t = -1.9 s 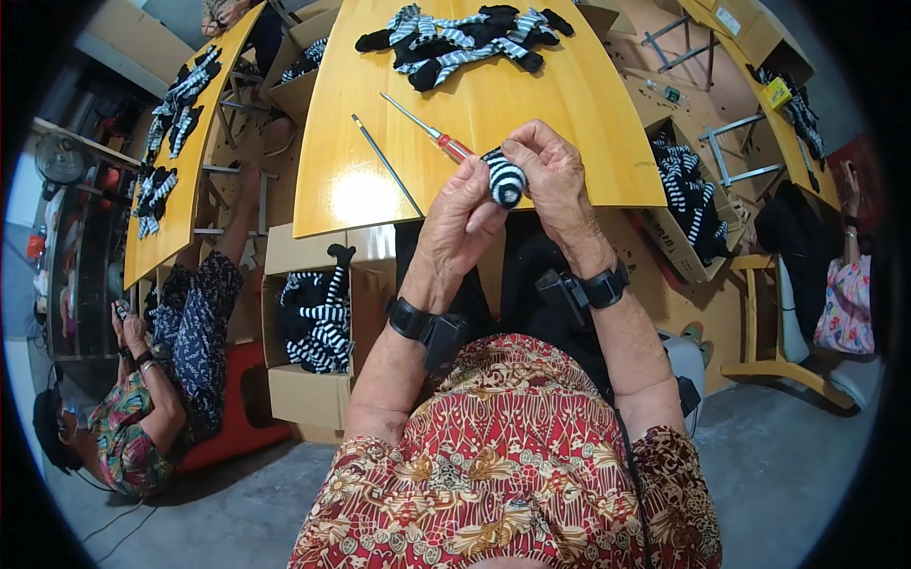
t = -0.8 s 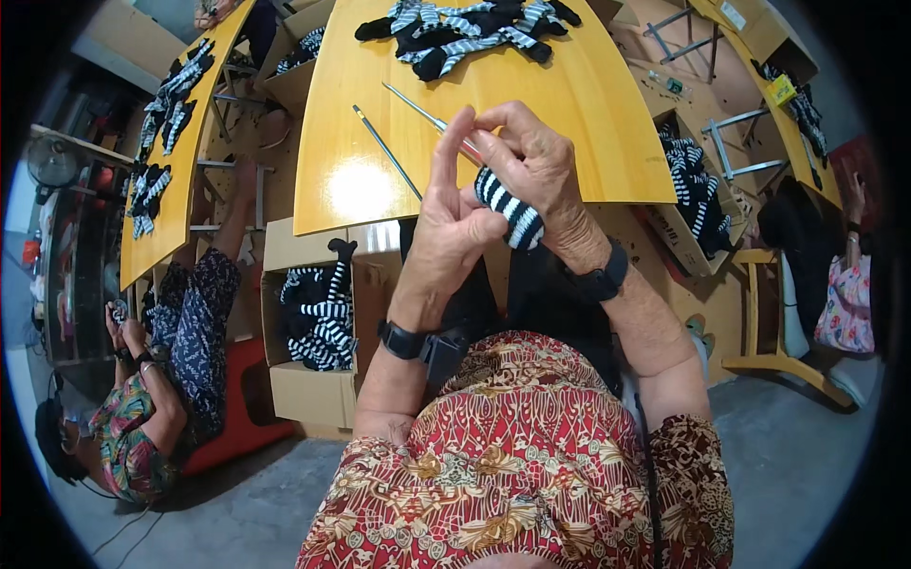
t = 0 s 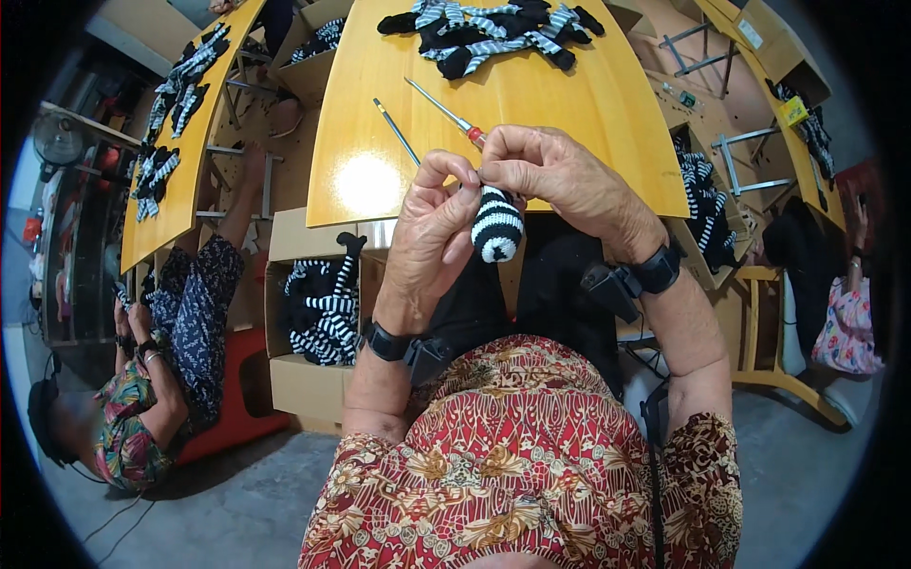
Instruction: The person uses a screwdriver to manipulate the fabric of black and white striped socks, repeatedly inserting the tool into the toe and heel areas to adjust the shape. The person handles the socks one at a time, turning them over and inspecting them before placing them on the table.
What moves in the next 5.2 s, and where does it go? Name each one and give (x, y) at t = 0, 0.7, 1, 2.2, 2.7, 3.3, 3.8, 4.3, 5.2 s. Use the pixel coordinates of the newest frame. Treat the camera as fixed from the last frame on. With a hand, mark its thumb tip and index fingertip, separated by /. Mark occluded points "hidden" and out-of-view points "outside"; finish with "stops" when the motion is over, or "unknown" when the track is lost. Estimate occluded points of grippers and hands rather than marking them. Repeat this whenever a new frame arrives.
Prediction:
black and white striped sock: (497, 222) (486, 119) (489, 113) (553, 219) (576, 284) (526, 209) (508, 195) (415, 194) (406, 199)
red-handled screwdriver: (455, 119) (455, 119) (455, 119) (455, 119) (455, 119) (455, 119) (455, 119) (457, 122) (538, 215)
left hand: (467, 184)/(465, 173) (396, 149)/(451, 104) (411, 164)/(447, 104) (523, 182)/(536, 162) (551, 297)/(577, 235) (481, 186)/(500, 137) (486, 220)/(468, 167) (430, 204)/(431, 189) (415, 205)/(424, 181)
right hand: (488, 171)/(490, 182) (502, 165)/(511, 136) (499, 153)/(492, 131) (508, 143)/(502, 150) (464, 183)/(479, 169) (518, 226)/(514, 174) (505, 206)/(510, 177) (483, 141)/(486, 121) (622, 259)/(592, 214)

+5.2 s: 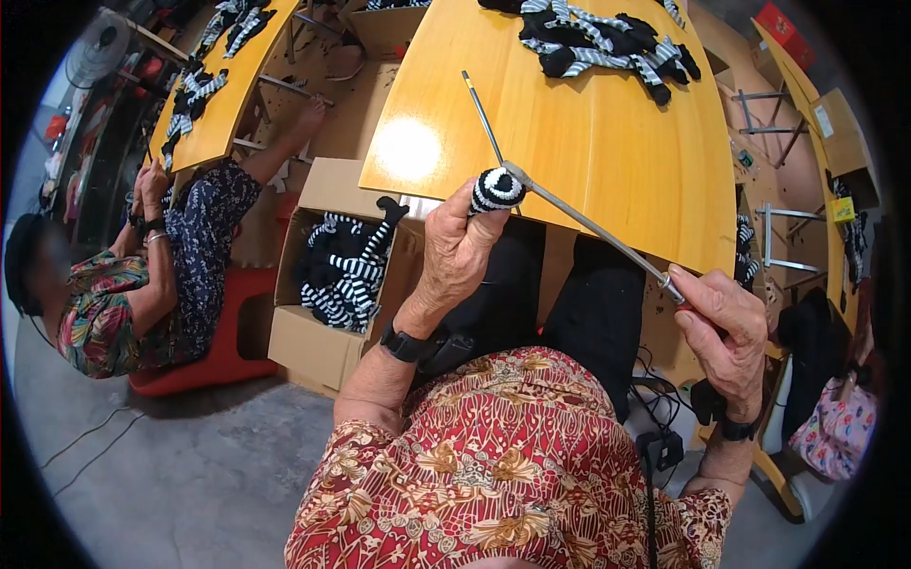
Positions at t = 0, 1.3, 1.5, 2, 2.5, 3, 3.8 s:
black and white striped sock: (494, 192) (487, 179) (477, 172) (492, 177) (481, 207) (483, 215) (486, 220)
red-handled screwdriver: (632, 256) (574, 270) (583, 254) (629, 241) (651, 260) (648, 263) (648, 268)
left hand: (504, 202)/(516, 178) (502, 199)/(509, 177) (510, 187)/(492, 144) (520, 192)/(491, 154) (441, 211)/(506, 211) (446, 215)/(498, 227) (449, 193)/(514, 243)
right hand: (687, 319)/(678, 271) (609, 332)/(601, 292) (619, 313)/(613, 273) (677, 306)/(671, 257) (711, 322)/(704, 265) stops

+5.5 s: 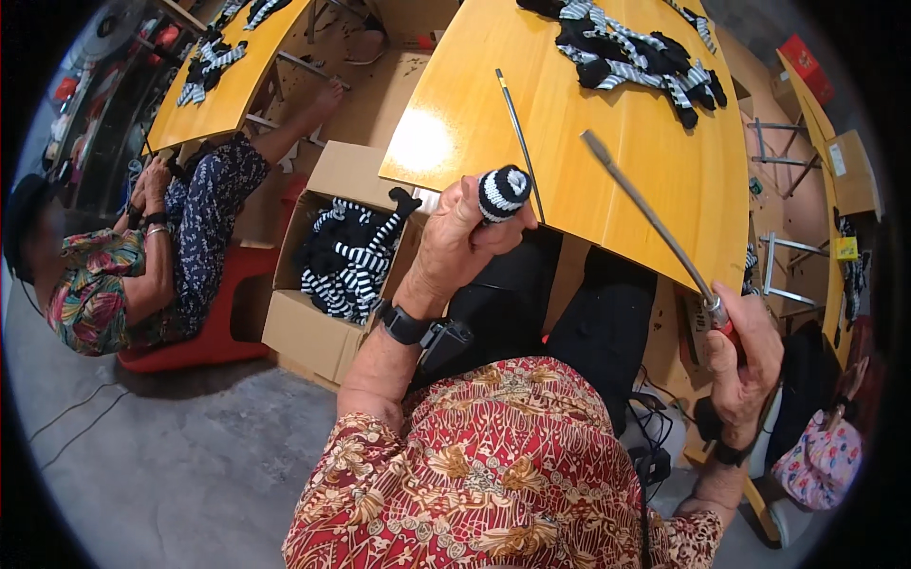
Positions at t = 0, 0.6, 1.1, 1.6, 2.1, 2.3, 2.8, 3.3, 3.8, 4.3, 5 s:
black and white striped sock: (503, 195) (513, 196) (554, 228) (527, 208) (536, 199) (529, 173) (511, 188) (524, 198) (555, 204) (594, 207) (528, 148)
red-handled screwdriver: (680, 256) (658, 273) (663, 285) (666, 289) (671, 268) (634, 252) (663, 261) (662, 270) (694, 183) (626, 152) (625, 308)
left hand: (461, 175)/(513, 224) (474, 160)/(510, 228) (542, 190)/(541, 234) (496, 182)/(527, 235) (505, 187)/(534, 226) (493, 168)/(538, 214) (470, 169)/(511, 234) (507, 177)/(518, 219) (538, 196)/(570, 203) (577, 180)/(613, 172) (484, 105)/(515, 105)
right hand: (714, 330)/(722, 283) (707, 333)/(712, 295) (707, 344)/(710, 296) (717, 348)/(717, 303) (725, 330)/(716, 290) (670, 319)/(668, 281) (708, 323)/(712, 279) (708, 323)/(711, 282) (686, 264)/(694, 228) (611, 244)/(633, 207) (650, 379)/(655, 335)

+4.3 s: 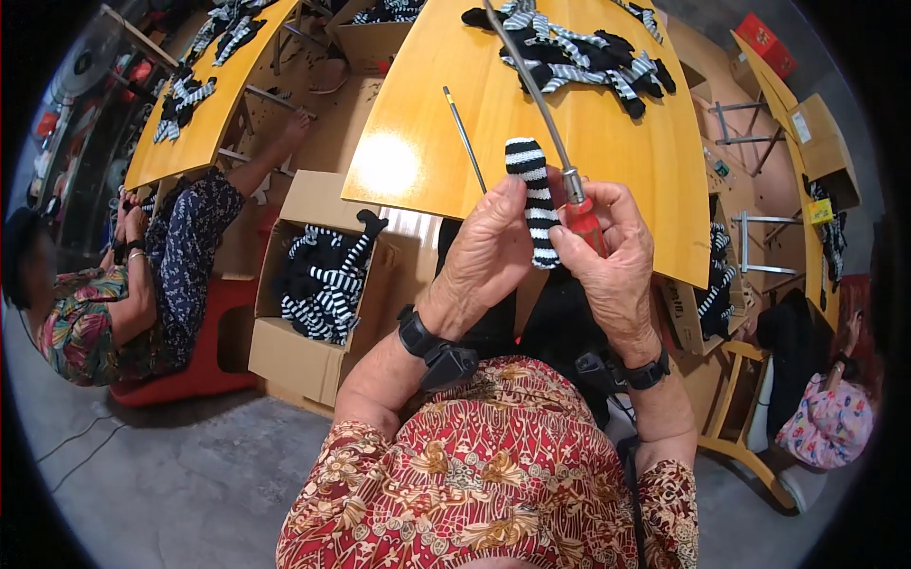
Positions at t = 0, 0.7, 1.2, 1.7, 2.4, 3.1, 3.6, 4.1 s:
black and white striped sock: (535, 201) (473, 156) (522, 169) (542, 162) (552, 145) (544, 168) (507, 155) (521, 147)
red-handled screwdriver: (559, 145) (583, 294) (571, 261) (579, 241) (583, 256) (577, 237) (571, 243) (569, 223)
left hand: (513, 177)/(550, 166) (429, 121)/(456, 118) (481, 120)/(513, 101) (483, 102)/(546, 79) (581, 162)/(608, 139) (525, 110)/(556, 86) (447, 79)/(492, 59) (523, 118)/(537, 95)
right hand: (556, 232)/(573, 195) (619, 360)/(616, 316) (590, 330)/(593, 289) (596, 319)/(605, 279) (591, 292)/(605, 272) (589, 303)/(590, 254) (600, 317)/(603, 275) (582, 273)/(587, 234)

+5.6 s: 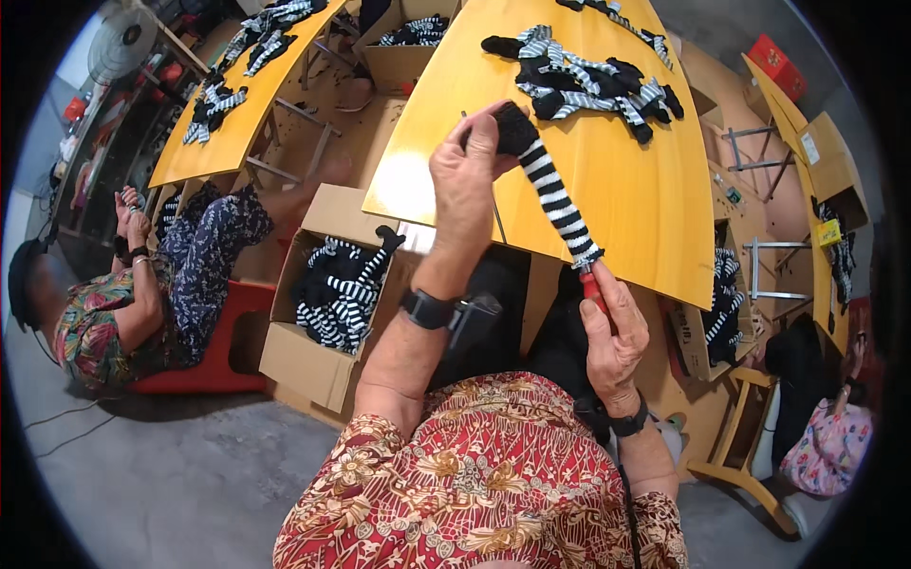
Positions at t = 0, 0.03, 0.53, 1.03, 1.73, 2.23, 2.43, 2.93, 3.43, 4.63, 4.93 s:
black and white striped sock: (545, 178) (550, 180) (529, 170) (540, 167) (553, 226) (551, 246) (548, 241) (592, 209) (568, 217) (572, 191) (572, 192)
red-handled screwdriver: (581, 252) (581, 251) (574, 245) (582, 241) (592, 287) (588, 301) (587, 307) (603, 280) (598, 289) (592, 260) (590, 256)
left hand: (490, 118)/(511, 116) (496, 123)/(513, 122) (497, 108)/(511, 95) (497, 116)/(516, 107) (517, 172)/(525, 133) (506, 190)/(521, 150) (511, 184)/(509, 169) (565, 198)/(554, 189) (531, 165)/(540, 164) (542, 151)/(545, 157) (556, 176)/(556, 178)
right hand: (590, 299)/(600, 262) (589, 297)/(600, 260) (595, 301)/(600, 259) (595, 292)/(602, 255) (629, 309)/(601, 299) (626, 315)/(597, 307) (615, 335)/(595, 306) (620, 316)/(612, 281) (612, 323)/(608, 286) (604, 299)/(603, 264) (601, 286)/(603, 254)

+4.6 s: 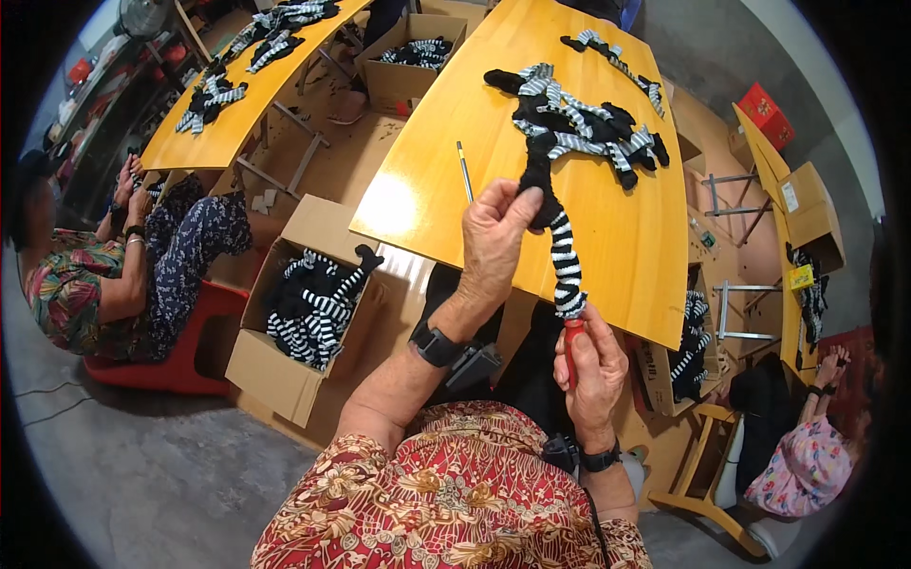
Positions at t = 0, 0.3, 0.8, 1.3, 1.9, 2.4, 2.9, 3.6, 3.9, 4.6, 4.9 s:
black and white striped sock: (559, 232) (558, 233) (561, 229) (512, 249) (535, 228) (518, 211) (525, 213) (533, 251) (556, 242) (542, 244) (525, 259)
red-handled screwdriver: (571, 299) (569, 294) (575, 291) (556, 300) (568, 304) (558, 293) (556, 287) (556, 328) (559, 309) (549, 306) (552, 325)
left hand: (536, 191)/(537, 197) (546, 217)/(545, 218) (537, 202)/(538, 205) (474, 175)/(503, 167) (517, 188)/(517, 171) (489, 171)/(501, 162) (506, 176)/(498, 145) (515, 206)/(519, 205) (548, 224)/(555, 228) (524, 215)/(537, 218) (493, 188)/(502, 189)
right hand: (580, 336)/(580, 303) (577, 323)/(581, 293) (583, 323)/(582, 296) (573, 341)/(574, 315) (574, 346)/(580, 317) (564, 336)/(569, 303) (562, 325)/(566, 297) (576, 350)/(566, 322) (574, 334)/(564, 304) (556, 333)/(556, 305) (564, 352)/(564, 322)

